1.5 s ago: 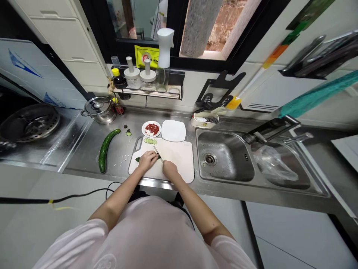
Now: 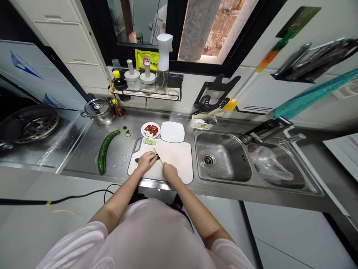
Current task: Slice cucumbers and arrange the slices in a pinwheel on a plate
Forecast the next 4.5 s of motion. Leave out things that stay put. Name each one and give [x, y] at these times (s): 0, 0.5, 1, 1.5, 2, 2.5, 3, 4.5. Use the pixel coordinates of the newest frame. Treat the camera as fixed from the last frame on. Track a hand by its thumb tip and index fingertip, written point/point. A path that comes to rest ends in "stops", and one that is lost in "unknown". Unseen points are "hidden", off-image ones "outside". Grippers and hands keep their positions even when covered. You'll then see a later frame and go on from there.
kitchen knife with black handle: [159, 158] [160, 160] [158, 156] [162, 162] [163, 164] [164, 166] [166, 169] [174, 166]
left hand: [156, 158]/[158, 157] [156, 158]/[158, 157] [156, 158]/[158, 157] [156, 158]/[158, 157] [156, 158]/[158, 157] [156, 158]/[158, 157] [156, 158]/[158, 157] [166, 157]/[166, 155]
right hand: [167, 169]/[165, 168] [168, 171]/[166, 170] [165, 168]/[163, 167] [169, 174]/[168, 173] [170, 176]/[168, 175] [171, 179]/[170, 177] [173, 179]/[171, 180] [176, 175]/[178, 167]

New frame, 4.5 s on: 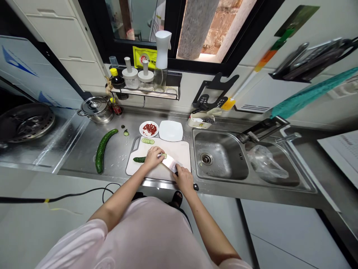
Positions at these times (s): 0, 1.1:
thin cucumber slice: [164, 155] [153, 141]
left hand: [164, 156]/[164, 154] [152, 142]/[153, 141]

